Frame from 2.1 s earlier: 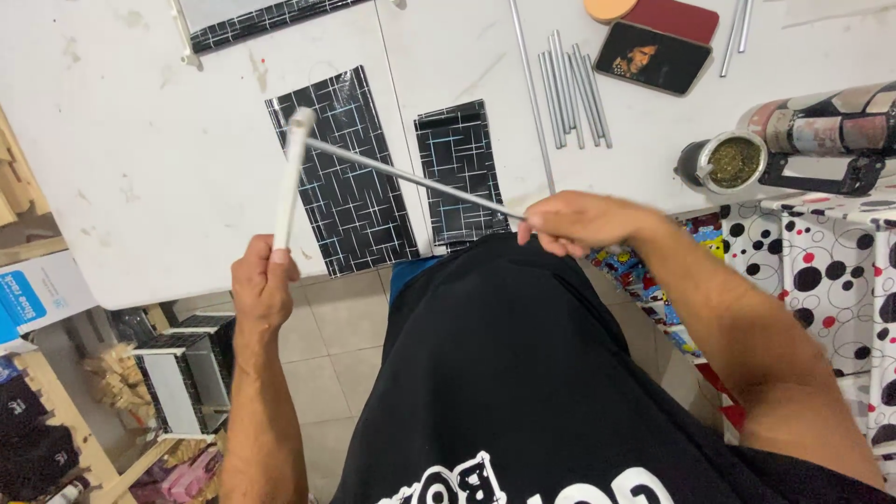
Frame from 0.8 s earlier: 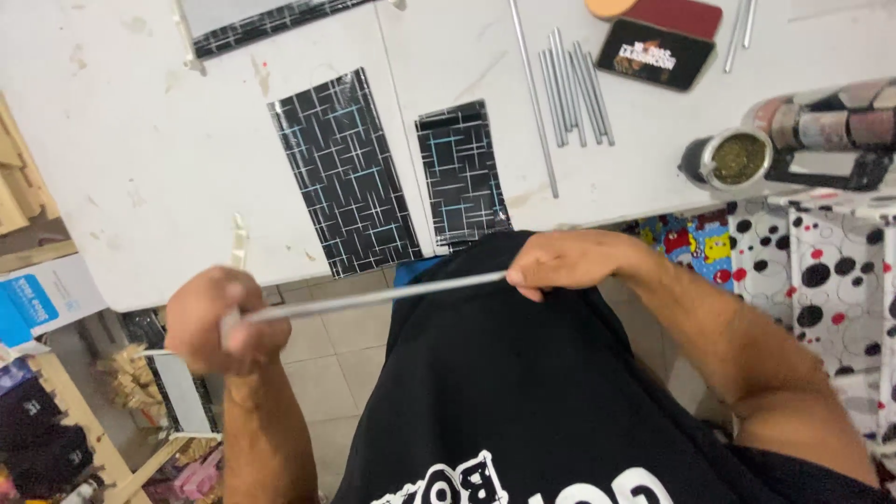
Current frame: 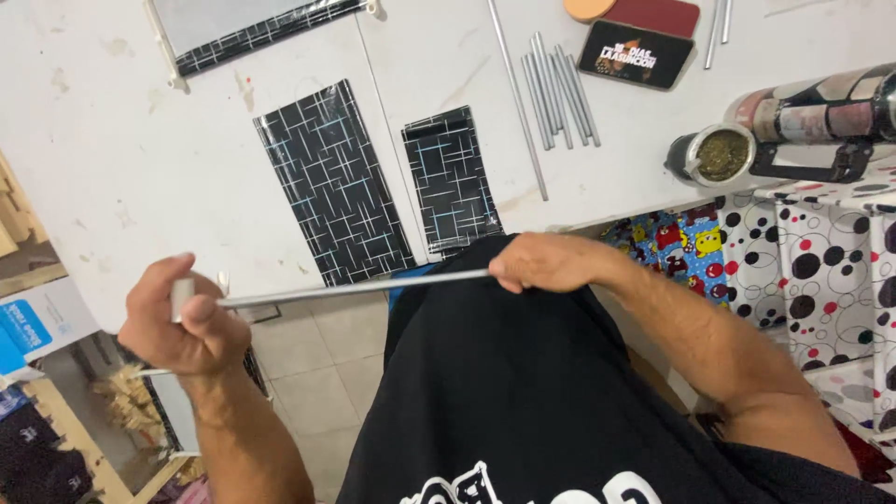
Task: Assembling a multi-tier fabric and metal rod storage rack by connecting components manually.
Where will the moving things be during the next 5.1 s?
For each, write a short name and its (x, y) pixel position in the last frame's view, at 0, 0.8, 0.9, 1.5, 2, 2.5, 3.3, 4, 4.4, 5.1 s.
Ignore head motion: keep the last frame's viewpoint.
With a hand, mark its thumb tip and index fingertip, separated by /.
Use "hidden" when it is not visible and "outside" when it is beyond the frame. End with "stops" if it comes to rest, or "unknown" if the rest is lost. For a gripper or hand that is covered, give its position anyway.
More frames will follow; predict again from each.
white plastic side connector: (193, 297) (230, 299) (227, 301) (245, 299) (249, 292) (415, 228) (210, 209) (151, 158) stops
long metal rod: (399, 284) (518, 105) (521, 100) (523, 80) stops
black fabric shelf with white end connectors: (259, 20) (259, 20) (259, 20) (259, 20) (259, 20) (259, 20) (259, 20) outside outside (286, 290)
left hand: (191, 305)/(195, 255) (195, 262)/(200, 233) (193, 262)/(199, 235) (223, 261)/(226, 239) (200, 256)/(193, 225) (425, 271)/(429, 265) (236, 242)/(226, 229) (209, 89)/(184, 62) (210, 94)/(205, 80) (129, 330)/(143, 311)
right hand: (493, 259)/(516, 287) (529, 188)/(542, 206) (530, 188)/(536, 200) (539, 157)/(554, 157) (520, 152)/(536, 156) (503, 240)/(507, 233) (460, 256)/(473, 251) (484, 345)/(501, 352) (492, 348)/(507, 354) (404, 290)/(398, 269)

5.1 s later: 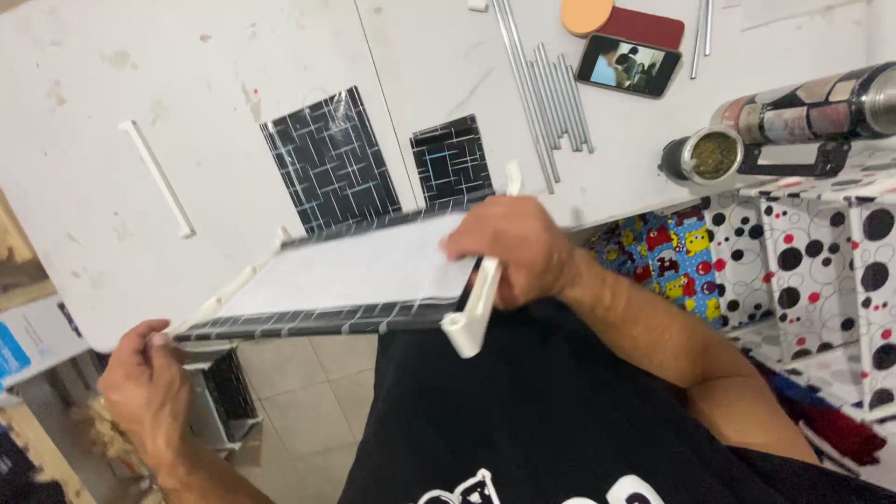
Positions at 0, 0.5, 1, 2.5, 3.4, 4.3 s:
black fabric shelf with white end connectors: (350, 277) (345, 373) (394, 372) (377, 360) (406, 380) (435, 335)
small black patterned fabric sheet: (454, 171) (454, 171) (454, 171) (454, 171) (604, 217) hidden
left hand: (155, 338)/(167, 319) (483, 323)/(472, 301) (518, 346)/(503, 345) (520, 377)/(497, 371) (387, 241)/(393, 258) (435, 295)/(440, 311)
right hand: (463, 275)/(450, 258) (494, 324)/(489, 281) (523, 384)/(502, 342) (529, 406)/(521, 382) (487, 292)/(471, 244) (503, 280)/(505, 271)

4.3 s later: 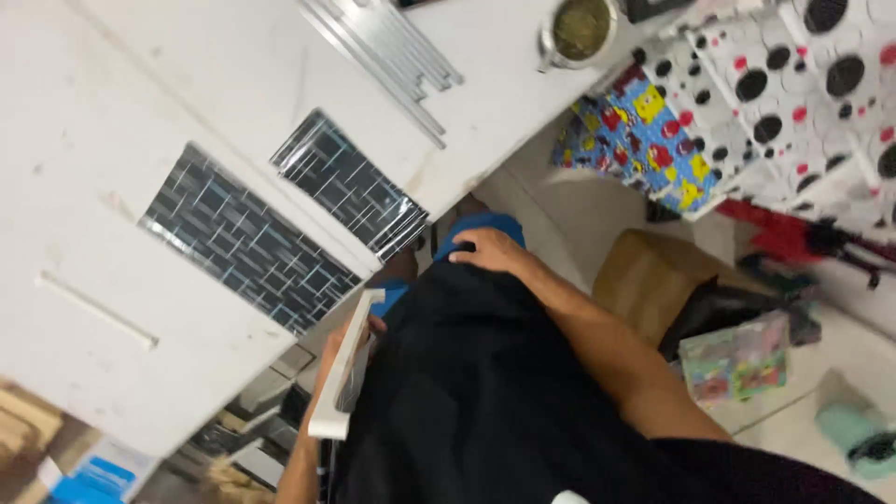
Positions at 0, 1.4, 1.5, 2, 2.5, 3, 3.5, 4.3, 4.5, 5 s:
black fabric shelf with white end connectors: (343, 392) (445, 413) (450, 416) (442, 419) (424, 422) (392, 412) (353, 347) (116, 188) (107, 179) (82, 155)
small black patterned fabric sheet: hidden (472, 161) (482, 164) (511, 200) (377, 203) (369, 190) (352, 164) (348, 163) (343, 154) (323, 157)
left hand: (366, 323)/(385, 331) (467, 333)/(461, 353) (464, 337)/(460, 357) (433, 355)/(434, 376) (400, 361)/(402, 383) (342, 346)/(356, 358) (295, 271)/(306, 277) (17, 71)/(29, 84) unknown
right hand: (450, 258)/(453, 244) (570, 253)/(584, 236) (544, 187)/(558, 166) (525, 169)/(532, 162) (326, 227)/(332, 180) (344, 221)/(350, 187) (358, 189)/(350, 160) (366, 197)/(339, 154) (363, 198)/(339, 156) (351, 181)/(345, 106)

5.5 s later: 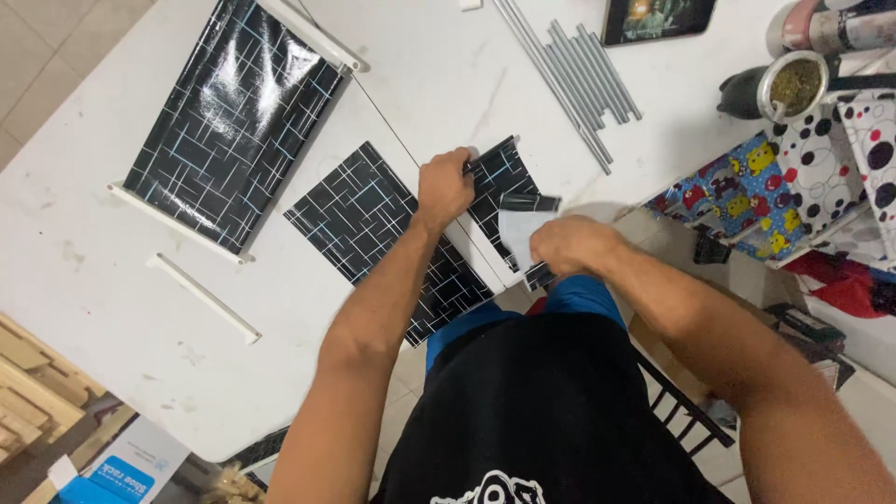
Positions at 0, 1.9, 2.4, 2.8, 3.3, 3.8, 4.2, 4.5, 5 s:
small black patterned fabric sheet: (524, 224) hidden hidden hidden (512, 179) stops
small black patterned fabric sheet: (711, 248) hidden hidden (636, 249) (715, 225) (549, 168) (557, 155) (543, 160) (571, 195)
right hand: (556, 266)/(543, 264) (662, 227)/(658, 227) (666, 219)/(664, 208) (650, 248)/(652, 248) (694, 260)/(709, 256) (561, 221)/(556, 211) (545, 312)/(528, 289) (528, 314)/(527, 312) (507, 309)/(507, 309)

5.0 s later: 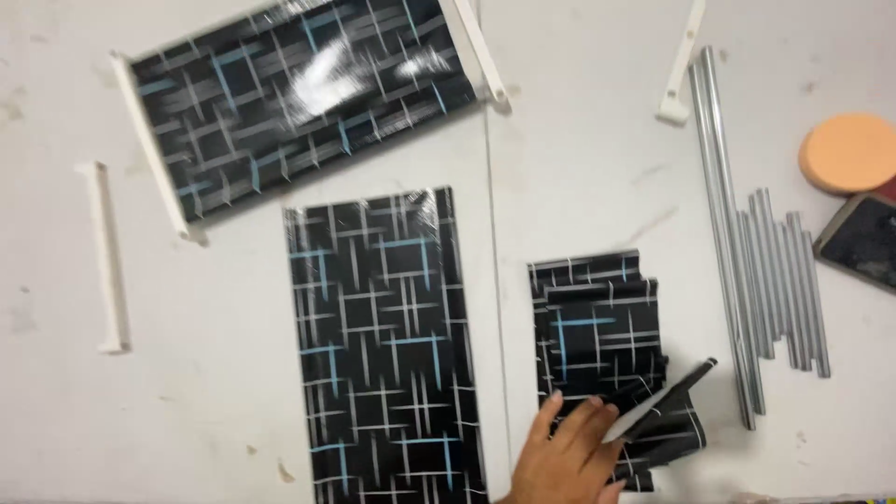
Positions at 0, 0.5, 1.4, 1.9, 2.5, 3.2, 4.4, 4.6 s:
small black patterned fabric sheet: (661, 417) (672, 408) (610, 475) (631, 385) (630, 387) (619, 370) (563, 322) (549, 314)
left hand: (620, 482)/(618, 437) (660, 495)/(636, 413) outside/(593, 492) (598, 401)/(608, 339) (614, 402)/(598, 341) (598, 393)/(592, 332) (515, 273)/(511, 252) (508, 266)/(504, 242)
right hand: outside (456, 484)/(457, 477) outside/(748, 462) (673, 417)/(725, 389) (663, 429)/(701, 391) (637, 302)/(655, 261) (666, 360)/(646, 324) (650, 387)/(625, 371)

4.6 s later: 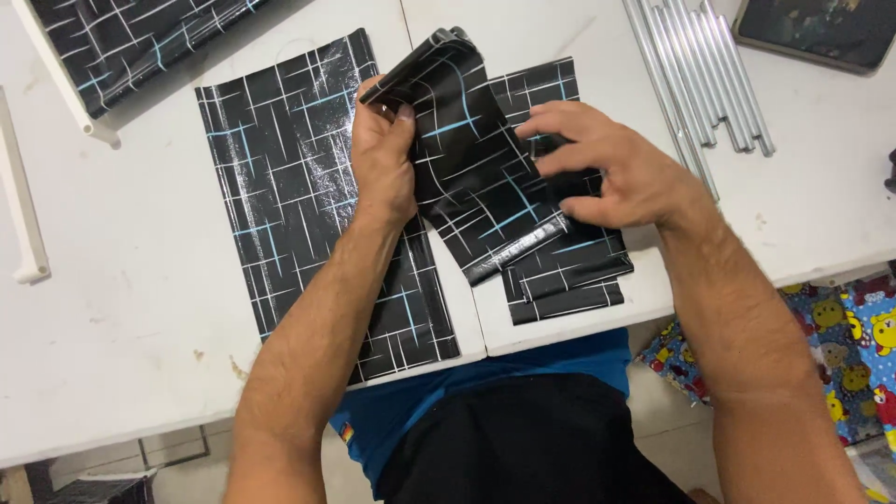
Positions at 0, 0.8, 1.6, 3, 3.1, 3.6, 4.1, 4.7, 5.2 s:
black fabric shelf with white end connectors: (140, 35) (140, 35) (140, 35) (128, 21) (112, 59) (213, 149) (267, 130) (270, 129) (252, 131)
small black patterned fabric sheet: (465, 157) (515, 171) (555, 195) hidden hidden hidden hidden hidden hidden
left hand: (411, 108)/(400, 78) (446, 115)/(433, 71) (509, 163)/(499, 122) (366, 97)/(352, 68) (347, 91)/(346, 72) (444, 149)/(430, 137) (463, 168)/(445, 160) (457, 172)/(441, 172) (427, 146)/(412, 159)
right hand: (569, 195)/(535, 172) (566, 161)/(562, 91) (592, 116)/(607, 116) outside (386, 48)/(398, 41) (436, 181)/(428, 120) (454, 157)/(470, 72) (454, 147)/(443, 161) (426, 224)/(421, 148)

